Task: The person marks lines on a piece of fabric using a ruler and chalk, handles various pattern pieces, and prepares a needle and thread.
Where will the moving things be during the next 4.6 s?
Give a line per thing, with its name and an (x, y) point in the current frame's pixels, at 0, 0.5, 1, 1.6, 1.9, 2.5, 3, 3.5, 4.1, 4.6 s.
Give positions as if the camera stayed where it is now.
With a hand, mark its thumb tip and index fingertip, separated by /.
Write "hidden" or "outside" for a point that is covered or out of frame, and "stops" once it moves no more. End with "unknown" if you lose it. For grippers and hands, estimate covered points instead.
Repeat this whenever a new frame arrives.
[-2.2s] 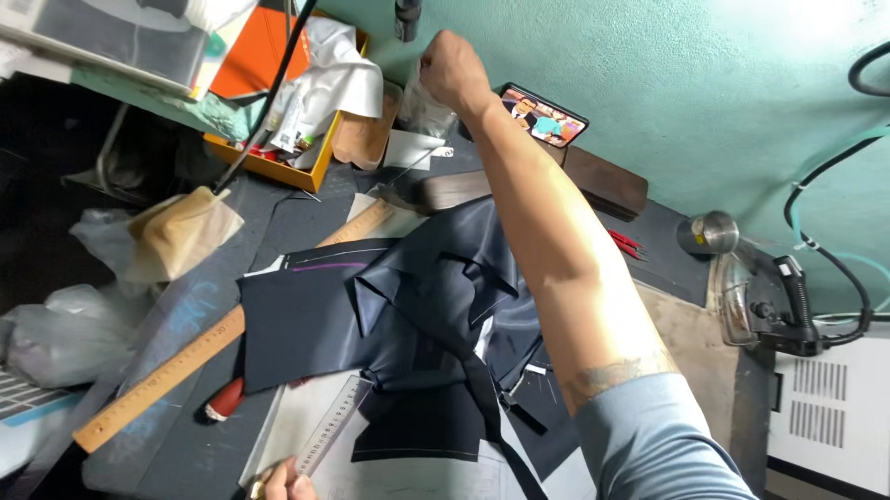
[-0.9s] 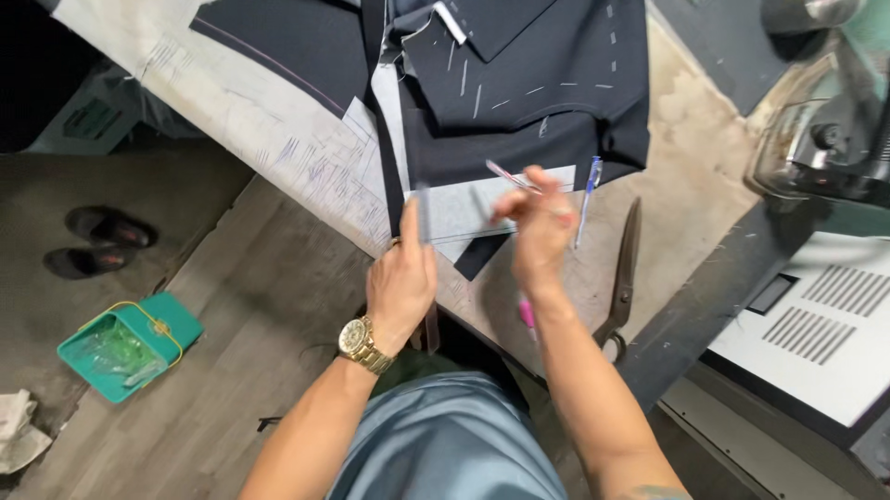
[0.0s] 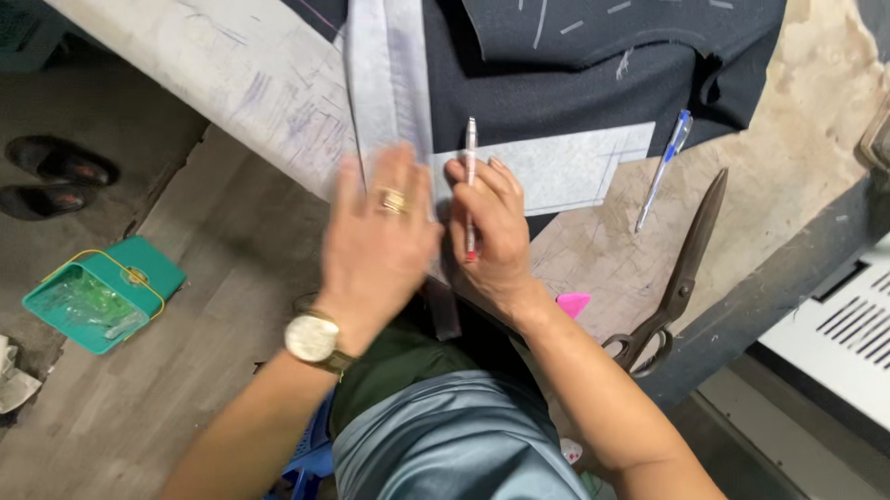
clear plastic ruler: (421, 187) (391, 210) (388, 204) (387, 199) (387, 200) (384, 198) (385, 196) (385, 196) (363, 191) (334, 194)
red pen: (471, 189) (471, 198) (488, 265) (474, 269) (474, 265) (460, 257) (459, 253) (458, 250) (487, 251) (481, 250)
left hand: (431, 218)/(425, 172) (408, 248)/(395, 198) (404, 244)/(393, 198) (401, 244)/(393, 197) (400, 245)/(393, 198) (399, 242)/(391, 196) (399, 242)/(391, 196) (399, 242)/(390, 197) (372, 236)/(366, 197) (352, 241)/(300, 208)
right hand: (447, 203)/(449, 188) (454, 203)/(449, 193) (448, 246)/(448, 240) (437, 249)/(437, 251) (438, 244)/(437, 247) (420, 234)/(420, 237) (422, 231)/(421, 240) (420, 229)/(420, 238) (448, 230)/(445, 240) (449, 236)/(442, 228)

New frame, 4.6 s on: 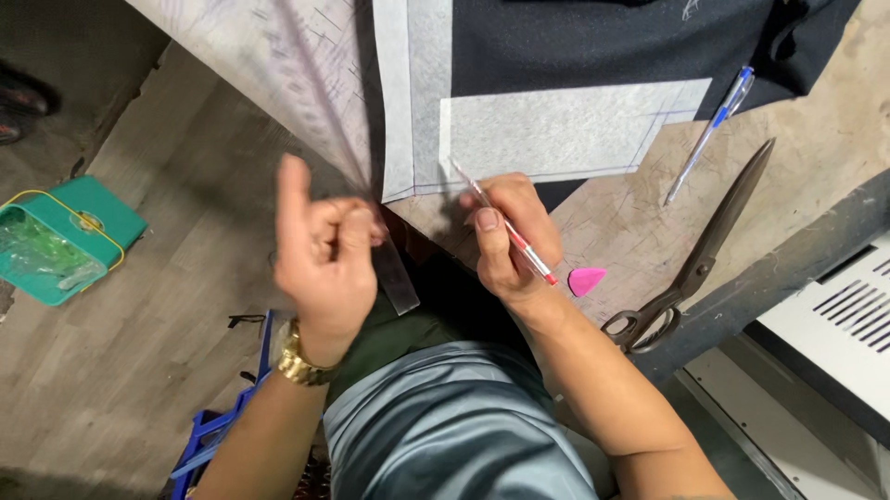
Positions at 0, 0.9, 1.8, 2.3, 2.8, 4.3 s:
clear plastic ruler: (341, 150) outside hidden hidden hidden hidden
red pen: (505, 224) (743, 175) (705, 140) stops
dark jacket panel with white interfacing: (598, 44) (598, 44) outside hidden hidden (287, 451)
left hand: (361, 209)/(298, 166) (156, 83)/(129, 21) outside unknown
right hand: (483, 211)/(475, 201) (755, 213)/(817, 193) outside outside unknown

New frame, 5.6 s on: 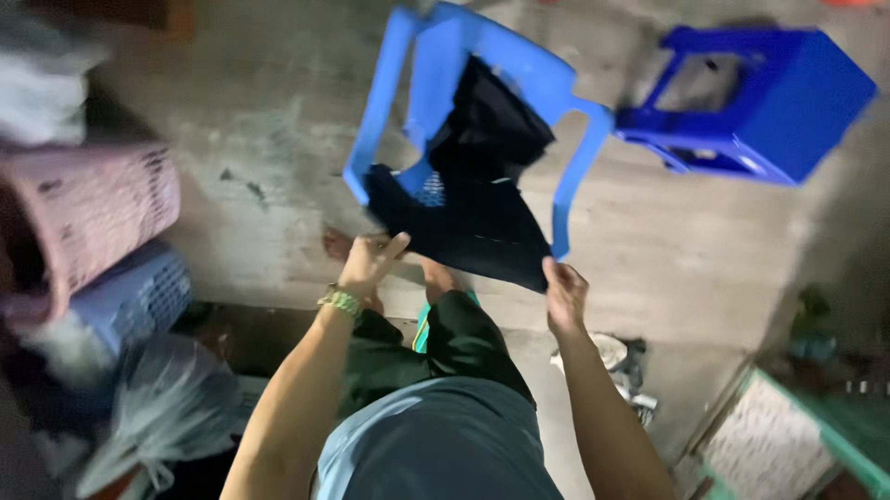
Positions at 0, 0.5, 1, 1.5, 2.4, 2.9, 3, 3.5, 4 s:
dark jacket panel with white interfacing: (466, 229) (432, 239) (432, 239) (432, 239) hidden hidden hidden hidden hidden
left hand: (407, 236)/(400, 259) (374, 255)/(382, 261) (309, 293)/(307, 293) (274, 284)/(272, 279) outside outside outside outside outside
right hand: (547, 258)/(545, 266) (413, 289)/(410, 281) (325, 190)/(322, 179) (281, 279)/(283, 274) outside outside outside outside outside

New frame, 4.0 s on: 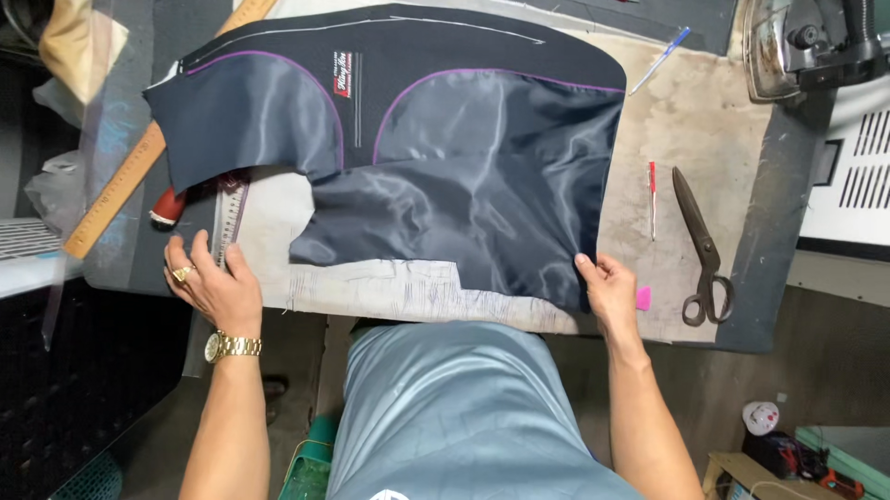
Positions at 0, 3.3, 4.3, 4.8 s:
dark jacket panel with purple-piped lining: (410, 153) (426, 148) (426, 148) (433, 161)
large tailor's scissors: (705, 253) (744, 255) (772, 246) (772, 246)
left hand: (235, 247)/(208, 230) (596, 346)/(599, 303) (487, 224)/(492, 196) (358, 230)/(363, 210)
right hand: (583, 259)/(585, 258) (686, 272)/(698, 264) (553, 205)/(565, 190) (607, 73)/(630, 68)

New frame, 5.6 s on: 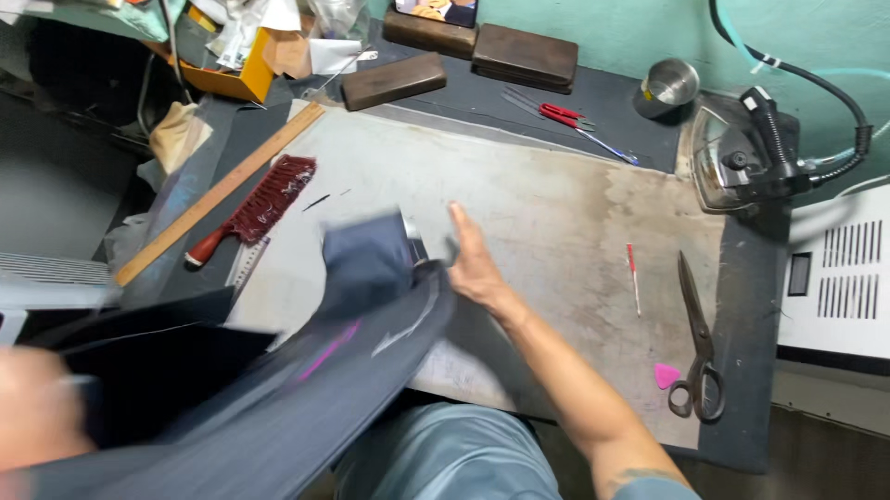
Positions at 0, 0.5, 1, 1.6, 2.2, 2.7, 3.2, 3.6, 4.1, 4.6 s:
dark jacket panel with purple-piped lining: (278, 389) (214, 462) (329, 345) (424, 323) (423, 330) (420, 320) (412, 291) (404, 266) (395, 270) (392, 273)
right hand: (429, 268)/(447, 213) (406, 423)/(382, 393) (585, 335)/(572, 322) (615, 327)/(619, 325) (630, 342)/(630, 345) (629, 347)/(640, 348) (540, 275)/(546, 277) (559, 322)/(572, 315) (631, 370)/(627, 365) (543, 254)/(550, 246)

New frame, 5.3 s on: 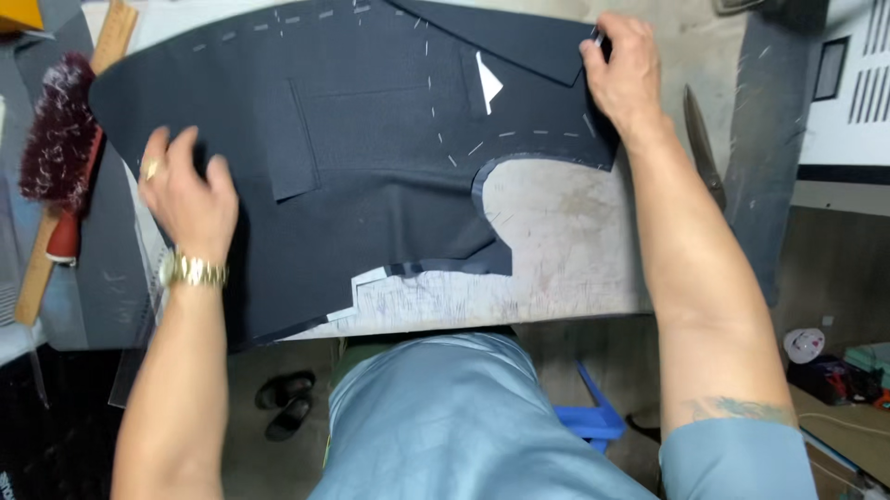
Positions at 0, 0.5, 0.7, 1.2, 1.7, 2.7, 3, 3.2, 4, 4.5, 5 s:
dark jacket panel with purple-piped lining: (355, 146) (383, 151) (392, 139) (386, 151) (386, 151) (377, 156) (373, 156) (374, 153) (433, 142) (365, 164) (375, 170)
left hand: (214, 161)/(193, 131) (177, 244)/(149, 229) (176, 246)/(171, 221) (147, 200)/(142, 172) (312, 244)/(308, 222) (223, 242)/(215, 229) (199, 246)/(197, 233) (215, 236)/(211, 216) (256, 134)/(311, 120) (186, 261)/(178, 247) (326, 292)/(312, 286)
right hand: (586, 44)/(596, 28) (609, 45)/(625, 32) (634, 51)/(652, 41) (666, 122)/(689, 114) (429, 244)/(423, 231) (365, 266)/(360, 258) (285, 188)/(288, 159) (245, 211)/(267, 173) (266, 169)/(270, 152) (397, 255)/(400, 244) (374, 289)/(371, 281)

